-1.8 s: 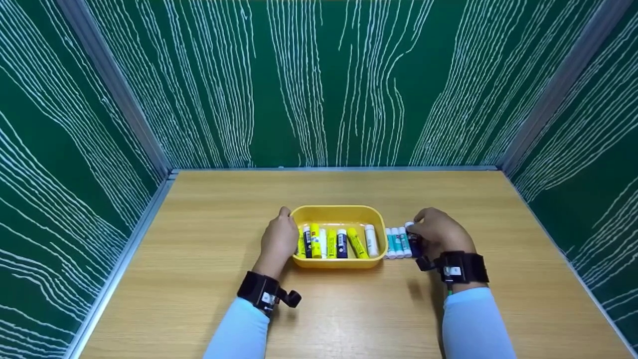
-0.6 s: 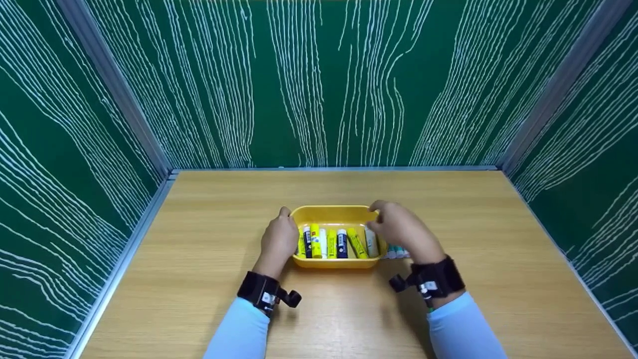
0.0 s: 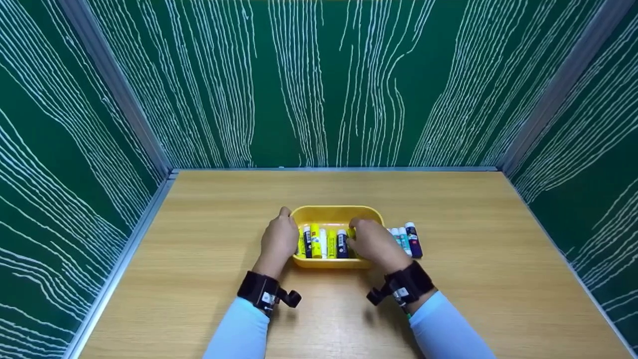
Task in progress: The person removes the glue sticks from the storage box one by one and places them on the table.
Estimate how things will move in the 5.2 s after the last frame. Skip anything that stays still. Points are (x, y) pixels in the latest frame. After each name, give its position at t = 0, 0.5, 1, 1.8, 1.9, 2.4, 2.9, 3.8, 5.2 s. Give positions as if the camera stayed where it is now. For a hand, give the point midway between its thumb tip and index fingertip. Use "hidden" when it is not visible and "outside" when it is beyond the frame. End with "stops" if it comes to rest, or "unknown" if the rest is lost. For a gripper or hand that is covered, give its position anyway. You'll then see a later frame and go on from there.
large yellow glue stick: (352, 235) (349, 236) (350, 237) (350, 238) (350, 238) (349, 239) (350, 239) (417, 228) (423, 243)
right hand: (360, 233) (358, 233) (358, 233) (358, 233) (356, 233) (355, 234) (356, 230) (422, 207) (429, 224)

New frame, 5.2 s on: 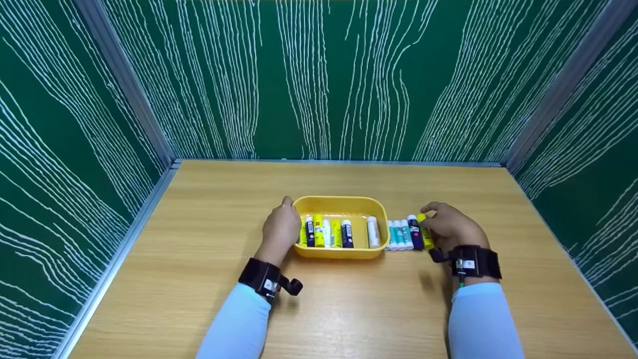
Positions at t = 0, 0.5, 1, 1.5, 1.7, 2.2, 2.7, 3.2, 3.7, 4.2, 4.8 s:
right hand: (432, 216) (431, 218) (430, 215) (436, 207) (436, 198) (378, 197) (372, 218) (372, 230) (368, 231) (367, 230) (377, 209)

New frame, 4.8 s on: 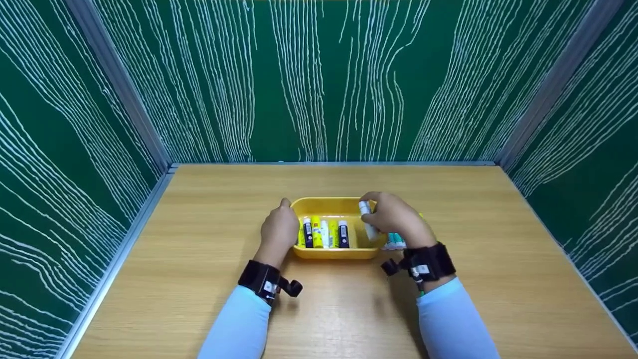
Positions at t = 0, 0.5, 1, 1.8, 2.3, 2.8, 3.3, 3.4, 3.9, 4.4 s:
large white glue stick: (368, 220) (395, 207) (425, 213) (431, 227) (430, 228) (430, 228) (436, 227) stops
right hand: (375, 208) (402, 194) (434, 201) (443, 218) (443, 219) (444, 216) (425, 198) (416, 193) (363, 213) (352, 223)

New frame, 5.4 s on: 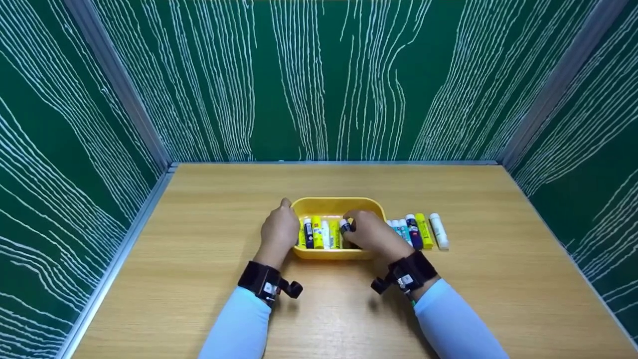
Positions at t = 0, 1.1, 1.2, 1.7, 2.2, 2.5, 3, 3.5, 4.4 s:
dark blue glue stick with white end: (347, 231) (442, 202) (450, 203) (463, 223) (451, 230) (443, 229) stops
right hand: (356, 224) (451, 189) (460, 192) (471, 213) (460, 220) (451, 218) (452, 218) (453, 217) (451, 194)

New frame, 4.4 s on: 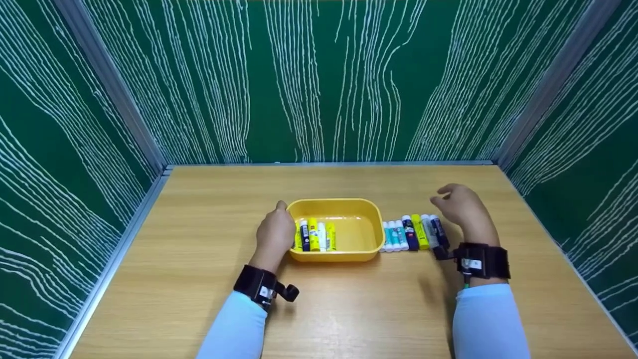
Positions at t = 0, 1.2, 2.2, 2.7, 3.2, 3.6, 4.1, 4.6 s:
small yellow glue stick: (331, 236) (331, 236) (350, 237) (367, 237) (367, 237) (368, 231) (353, 222) (305, 207)
left hand: (299, 208) (319, 208) (332, 225) (345, 221) (376, 224) (379, 232) (367, 213) (320, 198)
right hand: (447, 194) (387, 214) stops

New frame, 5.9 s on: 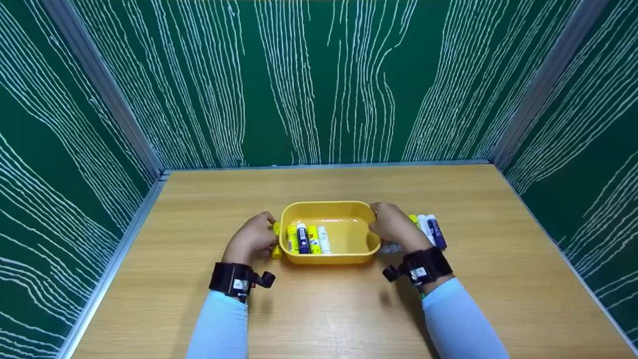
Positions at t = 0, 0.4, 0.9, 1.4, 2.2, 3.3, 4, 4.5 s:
small white glue stick: (324, 240) (324, 240) (324, 240) (324, 240) (330, 247) (329, 230) (282, 218) (263, 228)
left hand: (292, 230) (293, 227) (289, 206) (331, 213) (345, 237) (343, 215) (295, 201) (277, 211)

